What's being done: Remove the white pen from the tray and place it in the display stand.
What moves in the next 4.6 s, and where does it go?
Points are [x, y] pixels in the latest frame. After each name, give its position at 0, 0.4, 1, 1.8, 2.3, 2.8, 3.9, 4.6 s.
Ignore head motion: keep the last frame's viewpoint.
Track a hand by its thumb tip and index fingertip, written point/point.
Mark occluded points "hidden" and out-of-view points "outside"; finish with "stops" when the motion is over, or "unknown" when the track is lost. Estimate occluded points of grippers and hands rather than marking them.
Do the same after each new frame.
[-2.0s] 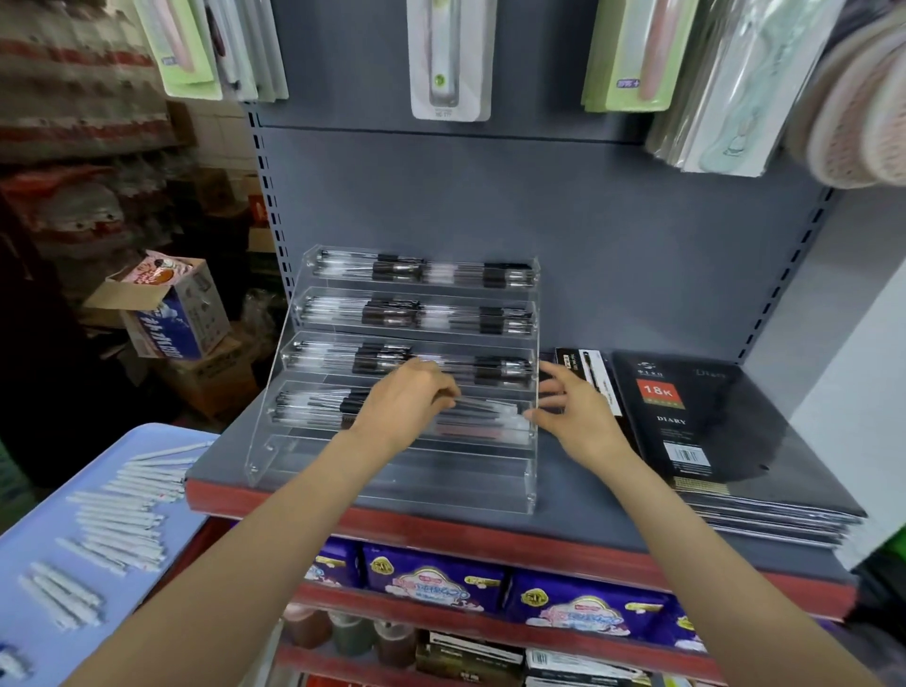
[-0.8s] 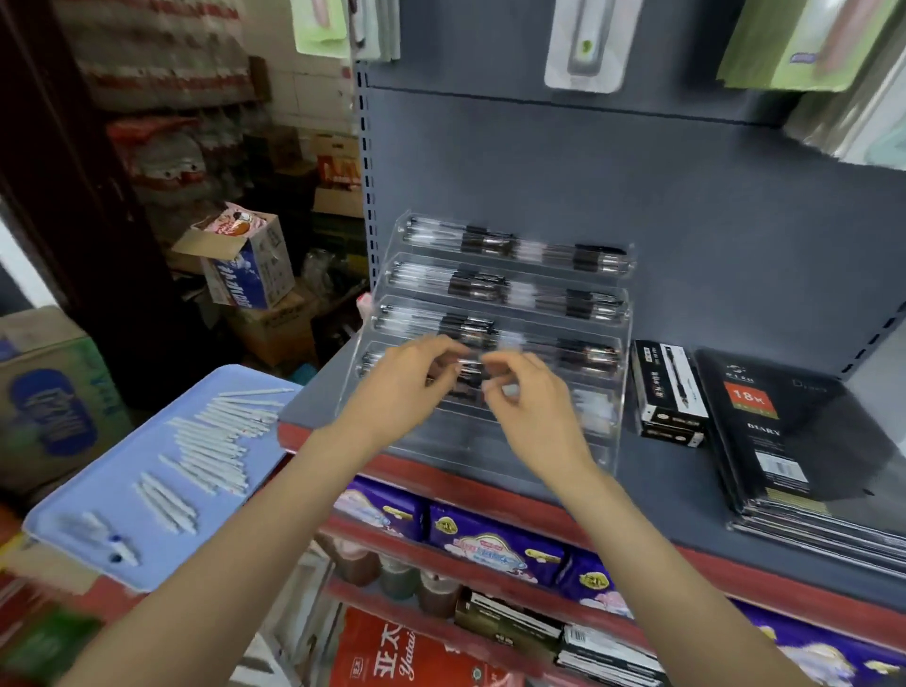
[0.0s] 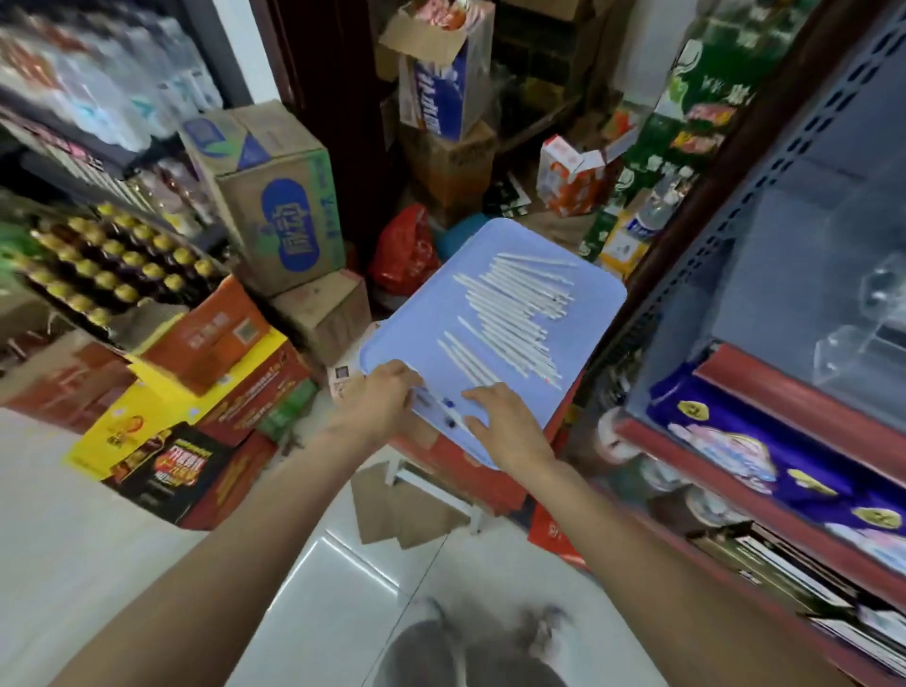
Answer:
clear pen with blue cap: [444, 409] [444, 409] [448, 383] [628, 295] outside outside outside outside
clear pen with blue cap: [429, 407] [419, 395] [438, 382] [630, 260] outside outside outside outside
left hand: [399, 395]/[421, 379] [410, 387]/[418, 378] [430, 368]/[436, 372] [648, 272]/[662, 300] outside outside outside outside
right hand: [465, 415]/[465, 390] [458, 408]/[465, 397] [467, 388]/[470, 354] [632, 341]/[616, 357] outside outside outside outside

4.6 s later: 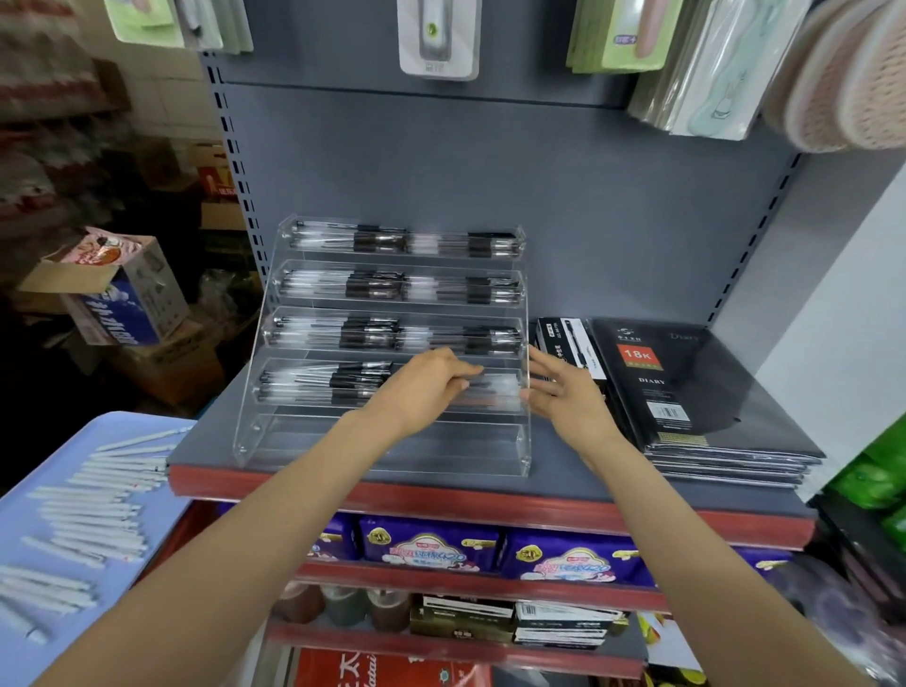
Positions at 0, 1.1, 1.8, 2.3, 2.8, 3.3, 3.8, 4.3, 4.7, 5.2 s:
white pen: outside outside outside outside outside outside [129, 439] [308, 432] stops
white pen: hidden hidden [6, 618] [2, 633] outside outside [140, 444] [238, 404] [239, 408] [270, 424]
left hand: [463, 379]/[478, 363] [205, 380]/[217, 365] outside/[11, 595] outside outside outside [123, 458]/[120, 476] [224, 405]/[252, 380] [217, 414]/[229, 404] [247, 424]/[262, 418]
right hand: [525, 394]/[525, 343] [233, 393]/[227, 361] [16, 612]/[42, 578] [31, 631]/[59, 605] [51, 639]/[54, 618] outside [159, 434]/[151, 434] [339, 431]/[332, 424] [341, 429]/[349, 423] [321, 434]/[326, 409]

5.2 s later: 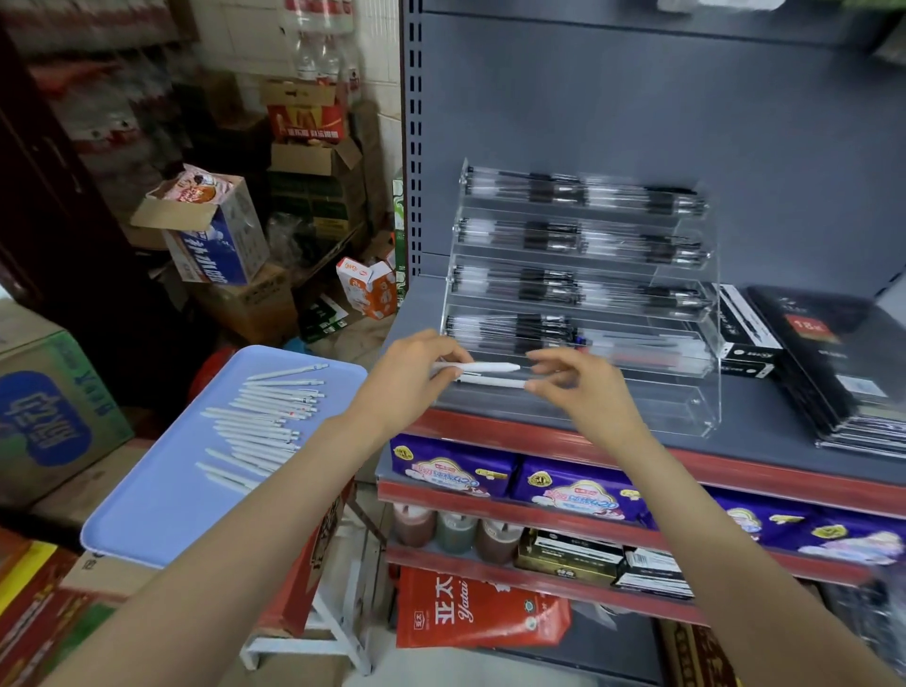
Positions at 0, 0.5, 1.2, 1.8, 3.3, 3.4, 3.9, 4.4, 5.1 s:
white pen: [474, 367] [500, 381] [493, 381] [498, 382] [498, 382] [498, 382] [498, 382] hidden hidden
white pen: hidden hidden hidden hidden [141, 404] [195, 388] [499, 367] [496, 381] [501, 389]
white pen: hidden hidden hidden hidden [258, 391] [309, 378] [457, 340] [476, 342] [518, 374]
left hand: [458, 365]/[469, 360] [447, 360]/[434, 324] [442, 362]/[436, 358] [264, 433]/[266, 427] [259, 408]/[263, 426] [299, 399]/[295, 420] [457, 342]/[456, 349] [464, 347]/[473, 335] [501, 365]/[510, 345]
right hand: [525, 380]/[524, 357] [555, 387]/[552, 386] [539, 391]/[540, 381] [287, 431]/[275, 428] [274, 392]/[277, 373] [314, 373]/[305, 348] [561, 365]/[563, 360] [541, 389]/[542, 387] [559, 375]/[550, 366]

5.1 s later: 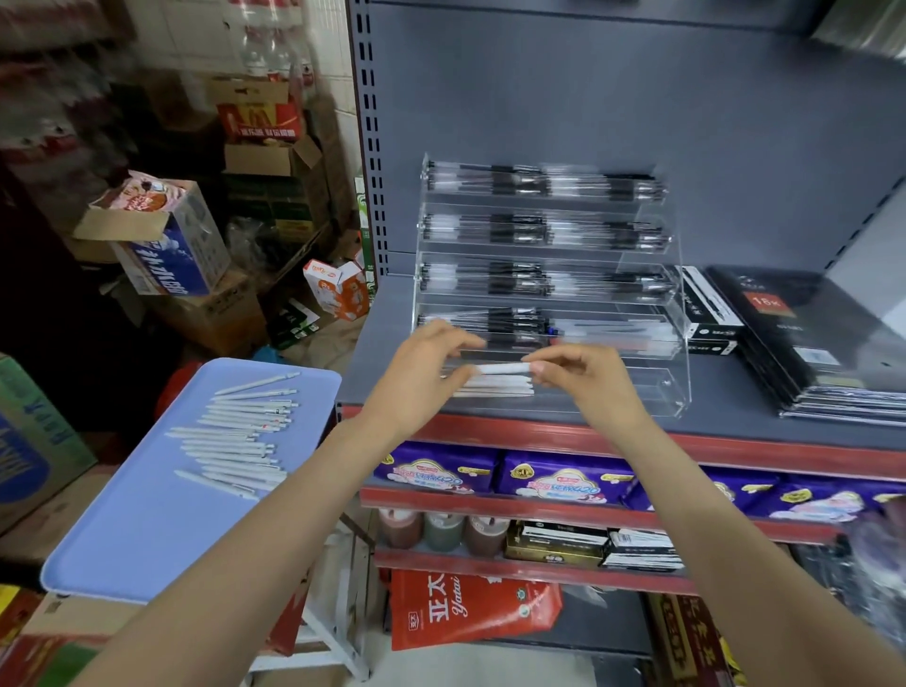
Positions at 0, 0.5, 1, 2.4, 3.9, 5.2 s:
white pen: [493, 370] [472, 379] [464, 381] hidden hidden hidden
white pen: hidden hidden hidden [235, 488] [384, 403] [478, 385]
white pen: hidden hidden hidden [224, 497] [409, 345] [470, 353]
left hand: [475, 362]/[483, 342] [419, 358]/[410, 318] [421, 370]/[409, 324] [182, 498]/[205, 477] [411, 362]/[410, 396] [441, 351]/[446, 350]
right hand: [534, 368]/[524, 360] [526, 382]/[516, 382] [500, 399]/[493, 396] [244, 497]/[260, 482] [433, 352]/[425, 355] [504, 343]/[491, 328]

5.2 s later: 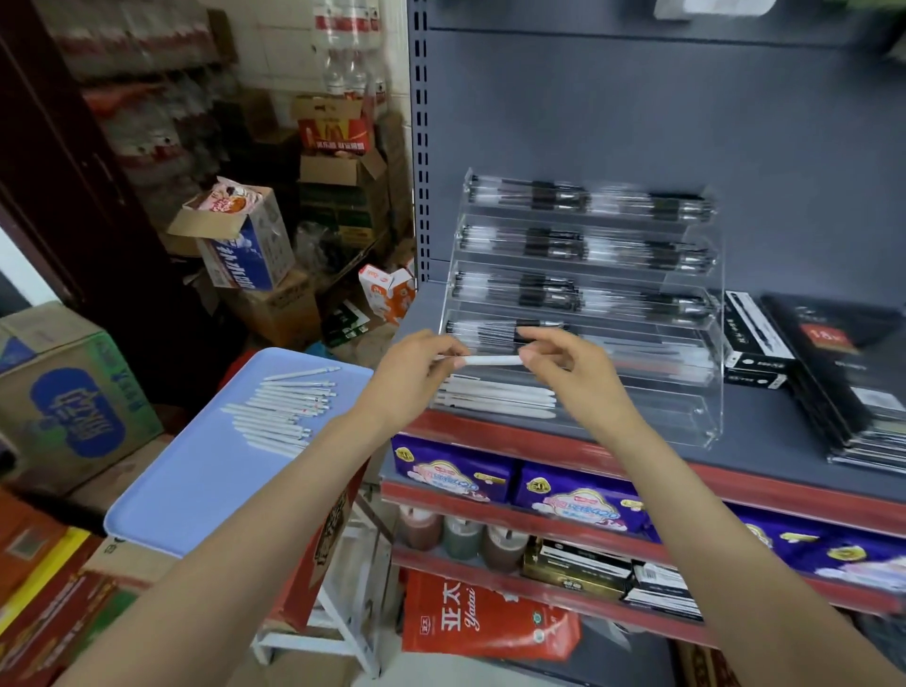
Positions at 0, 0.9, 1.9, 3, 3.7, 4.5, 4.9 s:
white pen: [490, 360] [486, 385] hidden hidden hidden hidden hidden
white pen: hidden hidden [263, 437] [250, 437] [322, 339] [513, 375] [486, 388]
white pen: hidden hidden [261, 444] [248, 447] [312, 317] [423, 329] [443, 346]
left hand: [462, 355]/[468, 355] [436, 363]/[429, 352] [229, 435]/[241, 421] [228, 440]/[228, 439] [318, 322]/[333, 329] [425, 327]/[434, 314] [447, 346]/[445, 343]
right hand: [524, 353]/[512, 337] [534, 388]/[524, 386] [289, 437]/[290, 424] [265, 434]/[279, 439] [353, 361]/[339, 365] [545, 359]/[540, 359] [529, 390]/[508, 391]

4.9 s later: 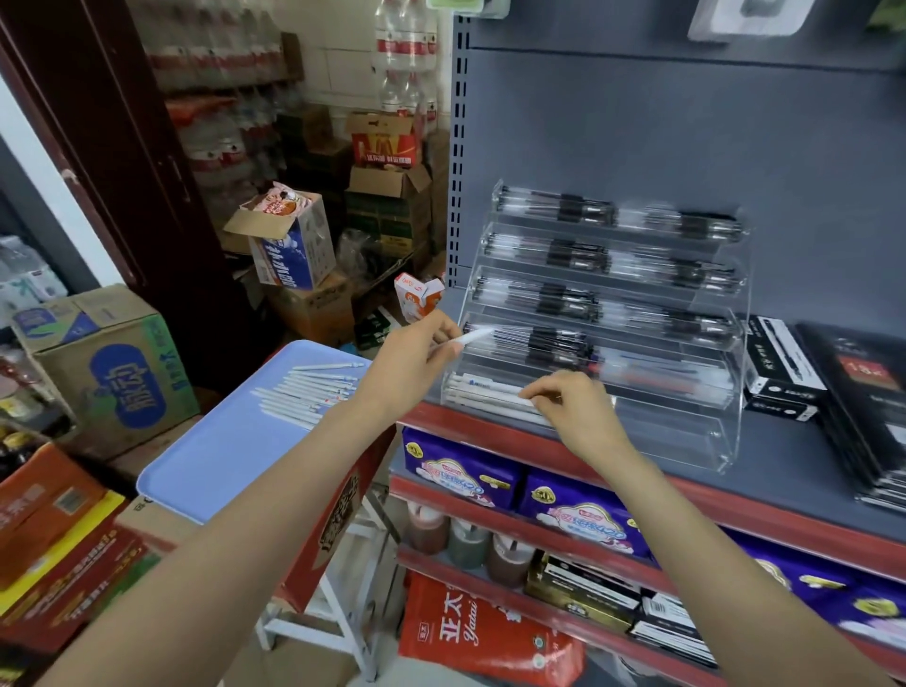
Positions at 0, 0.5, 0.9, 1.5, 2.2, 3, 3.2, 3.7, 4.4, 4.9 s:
white pen: [495, 388] [491, 392] [517, 399] [517, 399] hidden hidden hidden hidden hidden hidden
white pen: [456, 341] [465, 357] [521, 370] [514, 390] hidden hidden hidden hidden hidden hidden
white pen: hidden hidden hidden hidden hidden [290, 413] [289, 421] [277, 424] [295, 354] [473, 358]
white pen: hidden hidden hidden hidden hidden [287, 418] [284, 426] [271, 428] [284, 345] [438, 334]
left hand: [460, 343]/[459, 340] [464, 356]/[472, 351] [497, 367]/[504, 354] [459, 375]/[492, 361] [414, 351]/[423, 336] [258, 438]/[278, 402] [254, 430]/[280, 402] [249, 427]/[265, 407] [299, 348]/[304, 364] [436, 337]/[419, 362]
right hand: [538, 395]/[518, 394] [523, 402]/[513, 393] [556, 372]/[553, 368] [555, 397]/[549, 396] [473, 345]/[458, 337] [301, 430]/[309, 413] [301, 433]/[312, 418] [310, 447]/[306, 449] [303, 360]/[323, 357] [500, 360]/[500, 356]

